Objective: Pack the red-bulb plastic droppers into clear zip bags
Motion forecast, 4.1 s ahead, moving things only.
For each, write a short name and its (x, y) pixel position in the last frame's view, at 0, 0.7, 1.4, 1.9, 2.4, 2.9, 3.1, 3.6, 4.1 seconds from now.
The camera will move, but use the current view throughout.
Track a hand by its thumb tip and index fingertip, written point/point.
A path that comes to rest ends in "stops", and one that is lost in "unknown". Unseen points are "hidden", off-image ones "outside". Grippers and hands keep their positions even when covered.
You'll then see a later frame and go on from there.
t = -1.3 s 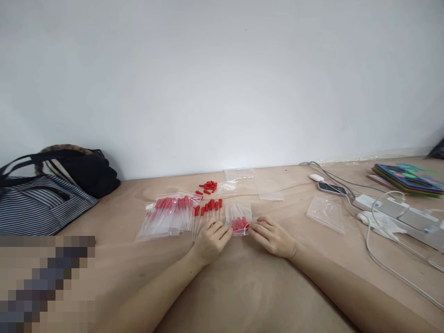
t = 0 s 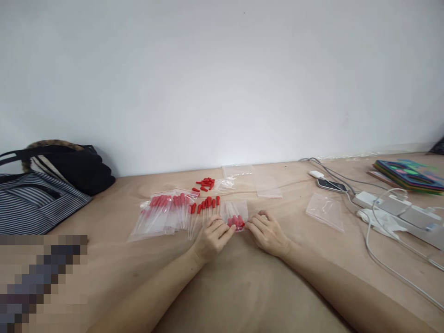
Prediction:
right hand: (250, 228)/(245, 229) (248, 226)/(245, 229) (248, 223)/(245, 227) (242, 226)/(239, 226) (249, 224)/(246, 224) (251, 226)/(248, 219) (254, 223)/(245, 219) (256, 226)/(244, 222) (252, 227)/(252, 229)

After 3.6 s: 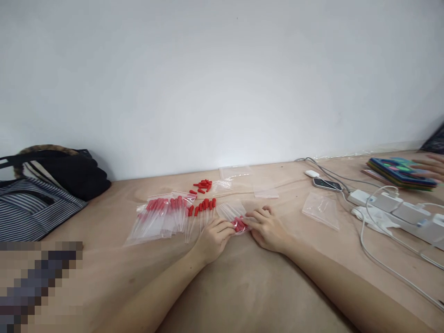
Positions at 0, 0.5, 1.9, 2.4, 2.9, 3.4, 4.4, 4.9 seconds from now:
left hand: (233, 232)/(239, 236) (231, 229)/(237, 234) (239, 229)/(245, 225) (236, 229)/(233, 239) (238, 229)/(242, 224) (229, 225)/(237, 226) (234, 228)/(242, 229) (226, 224)/(235, 225)
right hand: (254, 227)/(241, 223) (249, 228)/(250, 230) (253, 226)/(253, 231) (252, 226)/(248, 224) (254, 224)/(249, 225) (254, 221)/(248, 222) (249, 228)/(243, 228) (251, 222)/(246, 222)

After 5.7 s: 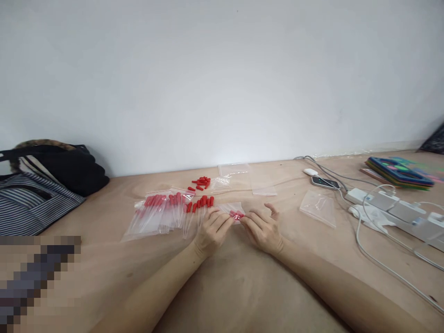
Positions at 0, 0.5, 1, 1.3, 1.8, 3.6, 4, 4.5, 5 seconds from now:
clear zip bag filled with droppers: (232, 212) (231, 212) (231, 213) (239, 211) (245, 205) (121, 217) (118, 219) stops
clear zip bag: (263, 184) (263, 184) (263, 184) (263, 184) (263, 184) (263, 184) (263, 184) (221, 237) (206, 253)
left hand: (231, 222)/(237, 223) (233, 223)/(238, 224) (234, 224)/(237, 225) (223, 216)/(227, 217) (238, 222)/(226, 195) (128, 201)/(123, 203) (209, 235)/(213, 234) (228, 260)/(231, 236) (226, 270)/(226, 242)
right hand: (244, 221)/(242, 223) (247, 222)/(242, 222) (245, 222)/(243, 225) (251, 219)/(251, 222) (259, 198)/(259, 203) (258, 212)/(258, 214) (263, 193)/(262, 195) (249, 244)/(245, 255) (234, 237)/(233, 240)

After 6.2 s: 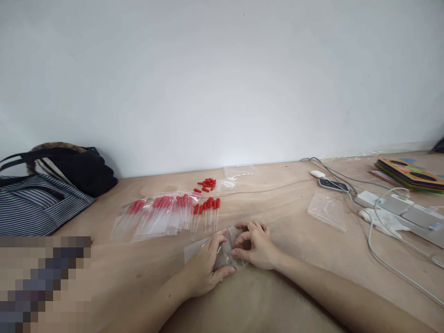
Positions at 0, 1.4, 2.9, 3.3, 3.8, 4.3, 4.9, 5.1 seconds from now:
red-bulb plastic dropper: (217, 212) (217, 212) (258, 238) (240, 251) (240, 253) (225, 258) hidden hidden
left hand: (229, 269)/(230, 245) (231, 278)/(229, 236) (232, 276)/(231, 236) (235, 277)/(234, 237) stops
right hand: (232, 256)/(235, 253) (232, 212)/(227, 211) (268, 234)/(265, 238) (244, 256)/(241, 255) (251, 259)/(255, 254) (238, 255)/(232, 254) (228, 204)/(218, 198) (227, 205)/(223, 202)

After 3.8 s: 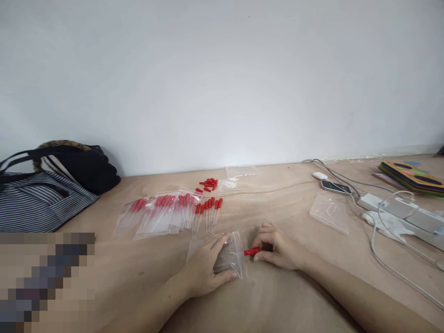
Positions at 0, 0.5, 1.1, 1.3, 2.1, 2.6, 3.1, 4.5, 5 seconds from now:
red-bulb plastic dropper: (241, 253) (226, 258) hidden hidden hidden hidden hidden hidden hidden
red-bulb plastic dropper: (217, 212) (217, 212) (217, 212) (220, 213) (265, 221) (255, 238) (233, 257) hidden hidden
red-bulb plastic dropper: hidden hidden hidden (215, 213) (215, 213) (215, 213) (215, 213) (237, 207) (260, 239)
right hand: (252, 259)/(256, 255) (239, 255)/(233, 254) (229, 204)/(220, 198) (228, 205)/(224, 202) (279, 213)/(274, 216) (268, 231)/(261, 236) (243, 258)/(240, 256) (247, 202)/(246, 204) (275, 231)/(269, 234)

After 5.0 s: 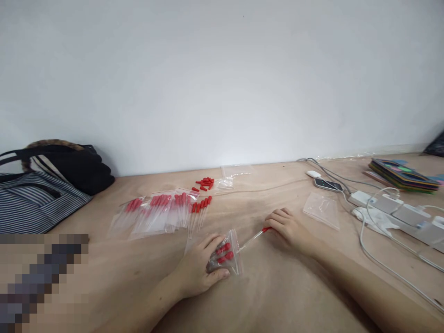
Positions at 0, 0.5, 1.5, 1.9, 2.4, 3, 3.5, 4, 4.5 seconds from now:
red-bulb plastic dropper: (255, 237) (249, 244) (234, 256) (219, 260) hidden hidden hidden hidden hidden
red-bulb plastic dropper: hidden hidden hidden hidden (204, 210) (212, 207) (231, 206) stops
red-bulb plastic dropper: hidden hidden (207, 208) (207, 208) (207, 208) (217, 207) (239, 204) (250, 207) (261, 210)
right hand: (270, 229)/(264, 232) (267, 236)/(258, 241) (251, 255)/(242, 257) (234, 258)/(238, 256) (233, 211)/(226, 211) (218, 211)/(213, 212) (239, 211)/(230, 209) (255, 203)/(246, 203) (264, 208)/(262, 209)

